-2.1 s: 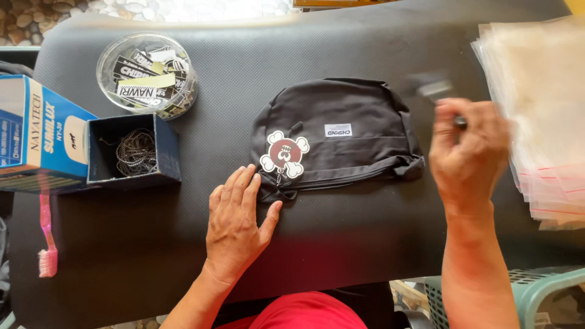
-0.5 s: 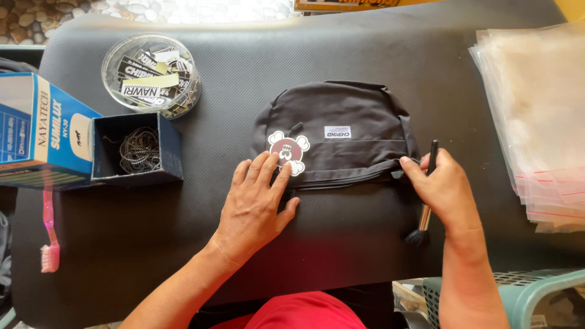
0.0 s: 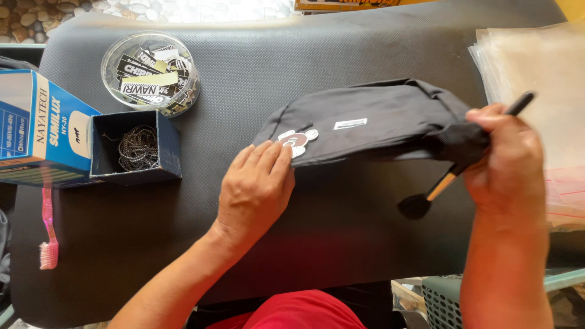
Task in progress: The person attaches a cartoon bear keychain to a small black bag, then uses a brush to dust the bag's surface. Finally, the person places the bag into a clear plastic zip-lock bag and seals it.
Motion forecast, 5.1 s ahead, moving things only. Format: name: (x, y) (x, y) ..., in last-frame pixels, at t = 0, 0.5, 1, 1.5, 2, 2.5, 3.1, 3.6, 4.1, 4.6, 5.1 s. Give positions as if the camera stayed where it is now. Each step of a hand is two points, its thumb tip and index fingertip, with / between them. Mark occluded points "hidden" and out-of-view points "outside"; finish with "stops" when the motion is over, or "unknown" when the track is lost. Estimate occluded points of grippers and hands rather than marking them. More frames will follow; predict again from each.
small black bag with cartoon keychain: (361, 126) (343, 152) (330, 161) (328, 160) (329, 161) (329, 160) (330, 162) (322, 160) (321, 153) (331, 142) (332, 143)
black makeup brush: (464, 162) (485, 119) (352, 170) (314, 189) (332, 201) (440, 174) (450, 159) (386, 122) (394, 132) (325, 153) (421, 186)
left hand: (287, 164)/(290, 149) (287, 151)/(262, 161) (271, 146)/(266, 137) (249, 194)/(243, 171) (269, 205)/(244, 176) (270, 205)/(245, 175) (271, 205)/(246, 175) (268, 204)/(245, 174) (241, 166)/(222, 146) (276, 160)/(247, 127) (270, 153)/(249, 121)
right hand: (481, 116)/(485, 126) (510, 46)/(494, 83) (375, 165)/(361, 163) (339, 175)/(328, 172) (357, 193)/(345, 188) (442, 184)/(432, 190) (444, 172)/(444, 165) (376, 141)/(375, 129) (399, 136)/(394, 135) (333, 159)/(325, 151) (429, 183)/(415, 186)

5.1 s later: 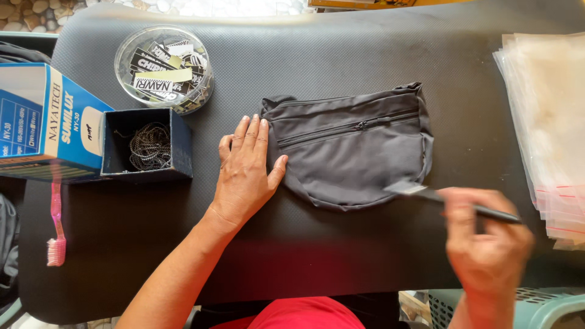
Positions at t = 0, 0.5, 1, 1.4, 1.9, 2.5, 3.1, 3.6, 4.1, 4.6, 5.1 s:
small black bag with cartoon keychain: (349, 148) (348, 148) (348, 148) (348, 148) (345, 150) (396, 85) (363, 149) (368, 153) (368, 153) (368, 153) (362, 152)
black makeup brush: (443, 198) (387, 178) (218, 149) (215, 158) stops
clear zip-lock bag: hidden hidden hidden hidden hidden hidden hidden hidden outside outside (468, 81)
left hand: (284, 156)/(264, 123) (293, 170)/(280, 146) (254, 157)/(248, 144) (274, 131)/(254, 107) (278, 116)/(263, 100) (278, 105)/(292, 101) (283, 209)/(294, 202) (303, 215)/(294, 183) (302, 213)/(294, 178) (303, 200)/(289, 166) (295, 153)/(273, 143)
right hand: (453, 197)/(438, 199) (391, 202)/(388, 183) (220, 187)/(211, 165) (317, 155)/(325, 132) (412, 121)/(414, 110) (468, 100)/(486, 83) (452, 182)/(438, 167) (551, 169)/(576, 154) (550, 180)/(567, 171) (572, 156)/(572, 162) (439, 121)/(446, 127)

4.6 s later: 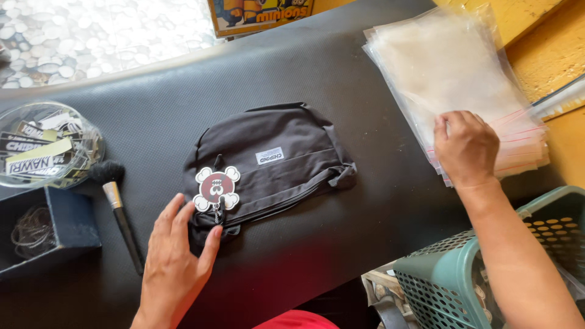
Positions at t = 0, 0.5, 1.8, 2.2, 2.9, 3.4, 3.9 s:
small black bag with cartoon keychain: (268, 167) (269, 166) (292, 292) (303, 286) (358, 200) (364, 201) (370, 204)
clear zip-lock bag: (448, 91) (333, 81) (205, 153) (205, 153) (205, 153) (205, 148) (213, 151)
left hand: (217, 231)/(191, 203) (205, 187)/(183, 183) (236, 261)/(240, 260) (250, 272)/(254, 266) (255, 204)/(243, 183) (253, 223)/(253, 222) (235, 213)/(242, 224)
right hand: (439, 119)/(442, 123) (327, 119)/(336, 123) (174, 225)/(196, 209) (306, 232)/(299, 219) (386, 176)/(383, 171) (400, 198)/(403, 175) (401, 216)/(410, 191)

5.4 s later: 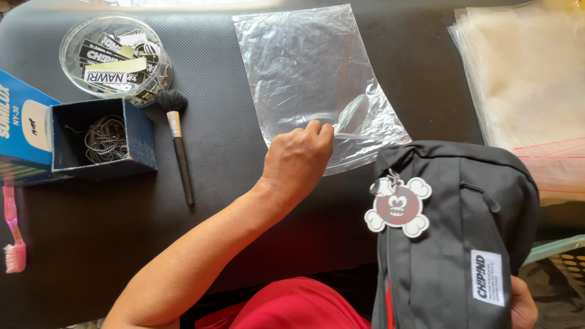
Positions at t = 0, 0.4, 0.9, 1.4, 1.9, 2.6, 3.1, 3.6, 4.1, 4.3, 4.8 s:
small black bag with cartoon keychain: hidden (388, 239) (358, 235) (347, 192) (345, 180) (345, 176) (343, 139) (336, 115) (330, 91) (330, 83) (332, 100)
clear zip-lock bag: (315, 87) (318, 82) (326, 82) (327, 84) (330, 82) (331, 81) (329, 78) (331, 76) (330, 78) (331, 77) (334, 95)
left hand: (313, 145)/(318, 148) (336, 133)/(324, 148) (335, 147)/(328, 162) (329, 153)/(323, 164) (316, 157)/(330, 154) (315, 175)/(325, 168) (315, 168)/(332, 159) (326, 164)/(334, 162) (328, 165)/(329, 169) (325, 167)/(325, 172) (295, 190)/(302, 168)

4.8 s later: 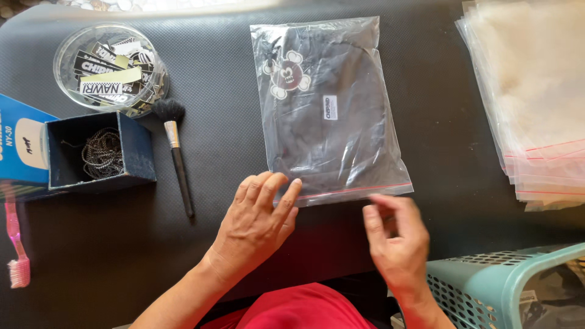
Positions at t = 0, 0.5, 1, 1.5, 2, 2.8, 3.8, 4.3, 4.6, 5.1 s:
small black bag with cartoon keychain: (330, 110) (329, 109) (329, 109) (329, 109) (326, 110) (321, 112) (319, 110) (312, 128) (308, 139) (307, 139)
clear zip-lock bag: (329, 111) (324, 114) (325, 117) (326, 116) (324, 114) (318, 114) (319, 116) (314, 132) (310, 143) (309, 143)
left hand: (294, 204)/(299, 182) (291, 193)/(296, 180) (282, 190)/(297, 182) (273, 203)/(293, 194) (275, 211)/(285, 206) (280, 211)/(284, 204) (268, 203)/(273, 209) (272, 230)/(272, 242) (258, 242)/(258, 255) (260, 239)/(263, 251)
right hand: (367, 208)/(369, 196) (354, 185)/(374, 156) (350, 181)/(363, 160) (349, 186)/(348, 170) (329, 204)/(310, 193) (298, 208)/(285, 181) (300, 207)/(290, 201) (303, 252)/(291, 251) (288, 241)/(285, 251) (277, 244)/(272, 249)

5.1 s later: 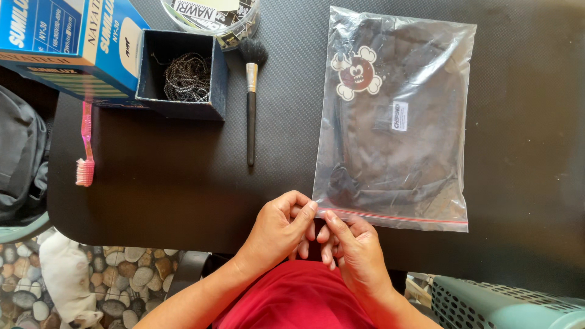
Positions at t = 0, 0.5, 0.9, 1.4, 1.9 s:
right hand: (329, 215)/(320, 219) (332, 216)/(325, 226) (331, 211)/(323, 233) (330, 211)/(322, 222) (330, 209)/(325, 232)

